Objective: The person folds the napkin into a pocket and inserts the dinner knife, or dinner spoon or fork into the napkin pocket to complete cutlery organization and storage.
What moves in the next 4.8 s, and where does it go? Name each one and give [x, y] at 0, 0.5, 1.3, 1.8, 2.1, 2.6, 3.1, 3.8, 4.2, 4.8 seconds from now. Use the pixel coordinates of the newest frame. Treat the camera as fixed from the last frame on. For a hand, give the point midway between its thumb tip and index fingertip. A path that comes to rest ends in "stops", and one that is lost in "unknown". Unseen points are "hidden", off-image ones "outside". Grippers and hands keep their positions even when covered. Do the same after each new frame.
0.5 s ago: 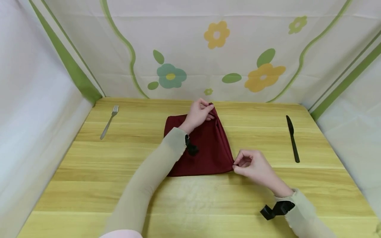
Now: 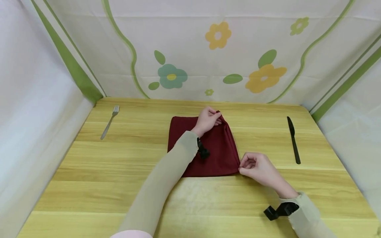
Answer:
left hand: [219, 114] [217, 111] [175, 114] [178, 118] [177, 118] [176, 120] [178, 166] [179, 177] [180, 144] [179, 118]
right hand: [241, 171] [243, 170] [236, 124] [227, 120] [228, 120] [231, 122] [239, 153] [245, 166] stops

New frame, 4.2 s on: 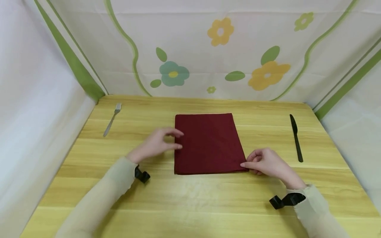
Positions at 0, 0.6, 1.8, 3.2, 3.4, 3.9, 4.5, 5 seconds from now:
dark red cloth napkin: [209, 143] [208, 143] [208, 142] [205, 134] stops
left hand: [182, 142] [181, 116] [178, 118] [171, 157] [171, 159] [178, 154] [177, 158] [175, 159]
right hand: [246, 165] [244, 165] [247, 154] [230, 107] [229, 106] [228, 108] [226, 134] [229, 161]

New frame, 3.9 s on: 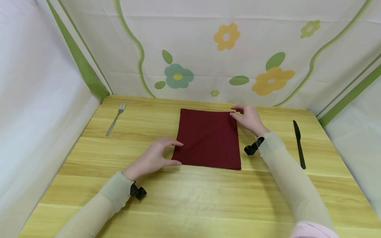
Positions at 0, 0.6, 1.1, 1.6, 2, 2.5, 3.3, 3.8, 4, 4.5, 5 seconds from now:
left hand: [181, 156] [180, 160] [178, 160] [179, 158] [181, 151] [182, 145] [180, 152] [182, 146] [181, 147] [181, 137] [181, 131]
right hand: [231, 111] [230, 138] [232, 165] [233, 165] [231, 166] [231, 156] [234, 152] [237, 158] [236, 156] [238, 143] [235, 137]

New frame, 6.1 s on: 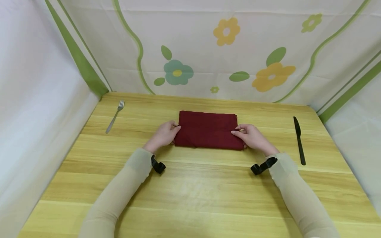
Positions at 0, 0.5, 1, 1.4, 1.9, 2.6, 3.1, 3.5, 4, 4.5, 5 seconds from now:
left hand: [179, 129] [180, 127] [184, 145] [185, 148] [184, 151] [179, 135] [178, 136] [179, 127] [182, 116] [184, 118] [184, 120]
right hand: [234, 133] [233, 132] [232, 136] [232, 144] [234, 146] [239, 143] [239, 136] [237, 132] [234, 118] [232, 119] [232, 122]

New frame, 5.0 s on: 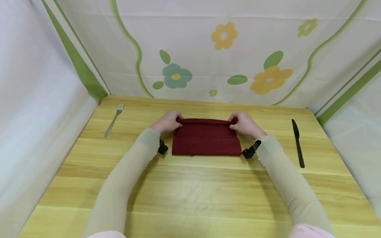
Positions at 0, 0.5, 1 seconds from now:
left hand: [182, 123] [182, 124] [181, 114]
right hand: [230, 125] [232, 125] [236, 117]

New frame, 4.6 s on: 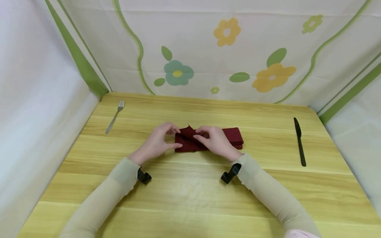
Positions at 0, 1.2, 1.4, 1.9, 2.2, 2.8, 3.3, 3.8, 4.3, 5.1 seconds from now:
left hand: [181, 140] [180, 143] [180, 143] [180, 144] [180, 145] [182, 144] [184, 138] [182, 137] [191, 148] [194, 150]
right hand: [193, 137] [193, 138] [190, 144] [188, 143] [189, 142] [190, 141] [197, 145] [230, 148] [239, 150] [240, 155]

